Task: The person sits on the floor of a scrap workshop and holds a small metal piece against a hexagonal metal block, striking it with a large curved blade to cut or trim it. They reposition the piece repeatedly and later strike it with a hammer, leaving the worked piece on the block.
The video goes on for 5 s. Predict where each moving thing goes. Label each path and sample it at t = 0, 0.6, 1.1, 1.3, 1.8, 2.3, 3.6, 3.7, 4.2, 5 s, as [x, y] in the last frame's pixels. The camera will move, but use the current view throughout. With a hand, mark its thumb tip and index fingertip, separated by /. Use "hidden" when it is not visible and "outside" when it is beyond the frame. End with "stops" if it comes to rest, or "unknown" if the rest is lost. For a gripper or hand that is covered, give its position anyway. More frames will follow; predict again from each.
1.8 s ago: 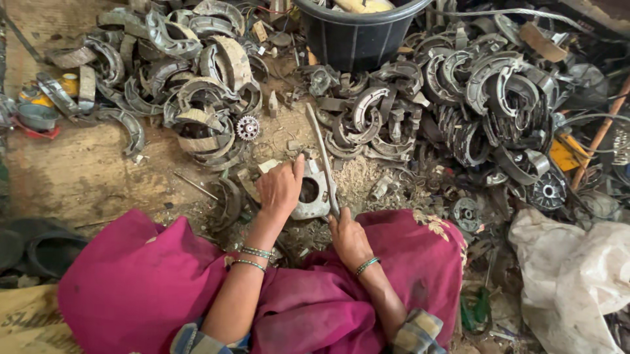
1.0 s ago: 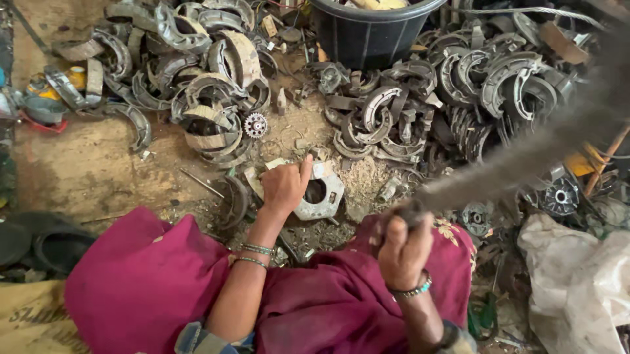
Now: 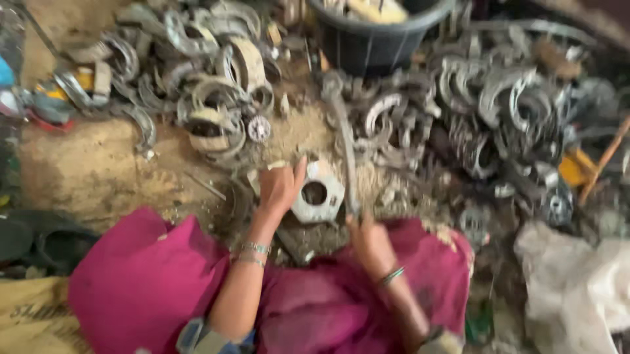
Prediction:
large curved blade: [345, 152] [341, 149] [338, 182] [392, 134] [338, 159] [327, 150] [331, 164] [347, 142] [328, 172] [403, 130]
right hand: [353, 217]/[356, 216] [343, 209]/[355, 203] [340, 222]/[347, 229] [380, 214]/[382, 215] [338, 211]/[348, 205] [336, 209]/[347, 205] [332, 213]/[344, 206] [346, 214]/[355, 211] [335, 226]/[347, 218] [379, 221]/[379, 219]

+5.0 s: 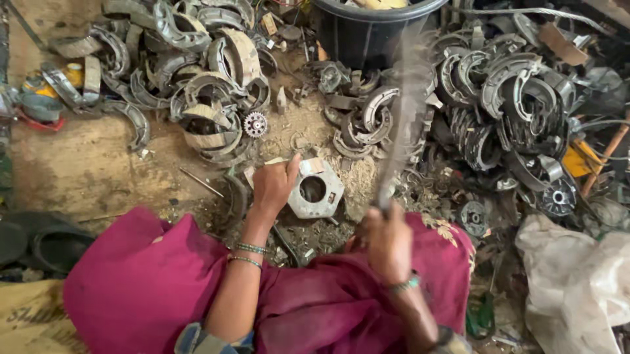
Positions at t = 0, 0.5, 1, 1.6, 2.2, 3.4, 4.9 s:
large curved blade: [404, 123] [346, 169] [325, 174] [324, 172] [336, 159] [328, 181] [337, 166]
brake shoe with tan lining: [306, 166] [303, 166] [302, 165] [303, 167] [304, 166] [303, 156] [324, 177]
left hand: [300, 158]/[293, 173] [290, 157]/[284, 172] [292, 157]/[284, 186] [297, 161]/[287, 183] [294, 160]/[285, 175] [310, 180]/[294, 174] [315, 204]/[317, 204]
right hand: [379, 215]/[379, 213] [353, 222]/[360, 216] [347, 217]/[350, 230] [335, 225]/[345, 225] [338, 221]/[342, 225] [329, 223]/[333, 232] [343, 213]/[350, 214]

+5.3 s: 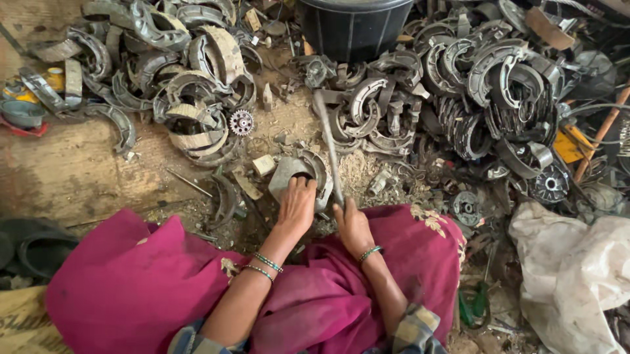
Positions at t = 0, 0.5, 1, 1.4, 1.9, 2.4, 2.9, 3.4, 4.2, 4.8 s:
large curved blade: [331, 152] [340, 147] [335, 146] [326, 151] [321, 158] [462, 105] [427, 107] [387, 113] [453, 131] [411, 147]
brake shoe with tan lining: [319, 174] [301, 159] [296, 142] [299, 163] [302, 160] [307, 164] stops
left hand: [307, 198]/[311, 189] [290, 176]/[284, 162] [281, 166]/[280, 155] [283, 174]/[280, 161] [297, 177]/[287, 163] [296, 180]/[293, 161] [296, 178]/[295, 167] [296, 174]/[293, 168] [298, 180]/[291, 174] [293, 179]/[293, 167]
right hand: [336, 206]/[345, 207] [340, 202]/[346, 198] [338, 203]/[343, 199] [335, 206]/[341, 204] [334, 210]/[341, 206] [374, 208]/[375, 203] [384, 204]/[386, 201] [370, 202]/[374, 203] [382, 200]/[368, 215] [363, 206]/[364, 205]

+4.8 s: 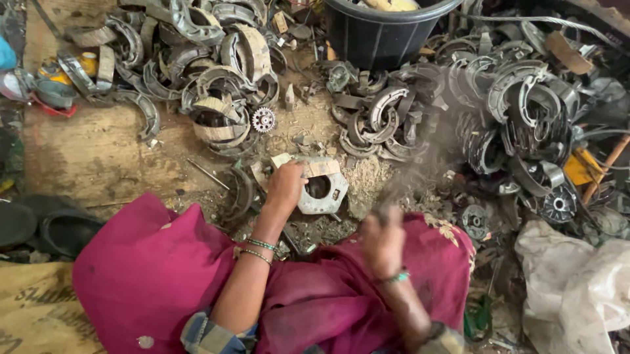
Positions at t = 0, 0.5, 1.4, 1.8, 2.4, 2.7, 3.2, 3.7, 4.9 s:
large curved blade: [423, 157] [517, 148] [354, 166] [354, 165] [351, 166] [349, 167] [328, 164] [382, 141] [327, 171]
brake shoe with tan lining: [318, 167] [317, 166] [322, 163] [306, 149] [303, 151] [305, 153] [305, 156] [310, 159] [303, 155]
left hand: [304, 180]/[304, 168] [303, 179]/[299, 175] [325, 171]/[312, 158] [303, 156]/[292, 143] [295, 149]/[285, 137] [298, 147]/[294, 143] [309, 150]/[293, 149] [307, 157]/[294, 155] [301, 155]/[295, 152]
right hand: [371, 212]/[372, 211] [398, 216]/[396, 211] [351, 215]/[353, 217] [351, 214]/[351, 218] [349, 216]/[351, 216] [348, 216]/[352, 219] [340, 225]/[351, 221] [352, 224]/[362, 223] [333, 227]/[344, 222]

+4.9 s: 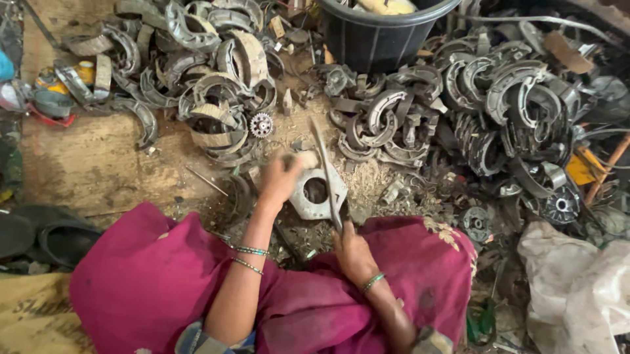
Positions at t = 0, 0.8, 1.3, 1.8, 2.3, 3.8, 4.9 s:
large curved blade: [327, 175] [367, 145] [360, 155] [345, 170] [329, 180] [474, 133] [451, 134]
left hand: [300, 159]/[294, 156] [300, 164]/[282, 149] [299, 159]/[286, 147] [295, 155]/[288, 153] [291, 157]/[288, 149] [298, 161]/[287, 149] [297, 161]/[288, 159]
right hand: [334, 231]/[344, 226] [357, 230]/[360, 228] [352, 226]/[357, 220] [340, 227]/[352, 213] [331, 227]/[340, 225] [372, 219]/[375, 217] [380, 221]/[378, 217]

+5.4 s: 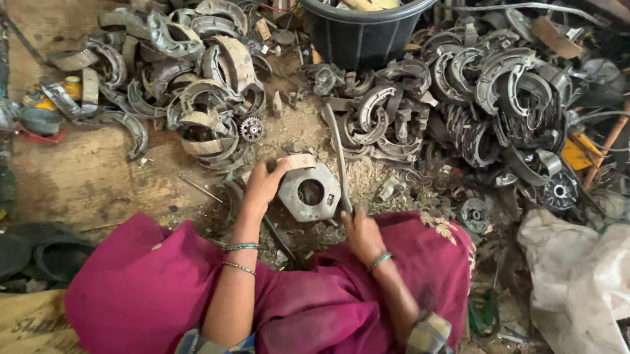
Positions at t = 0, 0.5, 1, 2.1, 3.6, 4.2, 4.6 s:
large curved blade: [340, 159] [328, 160] [323, 160] [330, 170] stops
brake shoe with tan lining: [296, 161] [298, 172] [247, 84] [216, 48] stops
grey curved brake shoe: hidden hidden hidden [420, 161] [365, 192] [326, 192] [322, 189]
left hand: [286, 161]/[283, 164] [296, 169]/[293, 167] [216, 89]/[228, 90] [268, 170]/[260, 162] [331, 213]/[328, 176] [321, 212]/[315, 193] [313, 213]/[308, 193]
right hand: [347, 215]/[357, 213] [353, 199]/[362, 189] [347, 196]/[354, 188] [411, 161]/[424, 154] [386, 169]/[385, 168] [379, 169]/[377, 166] [406, 164]/[405, 159]

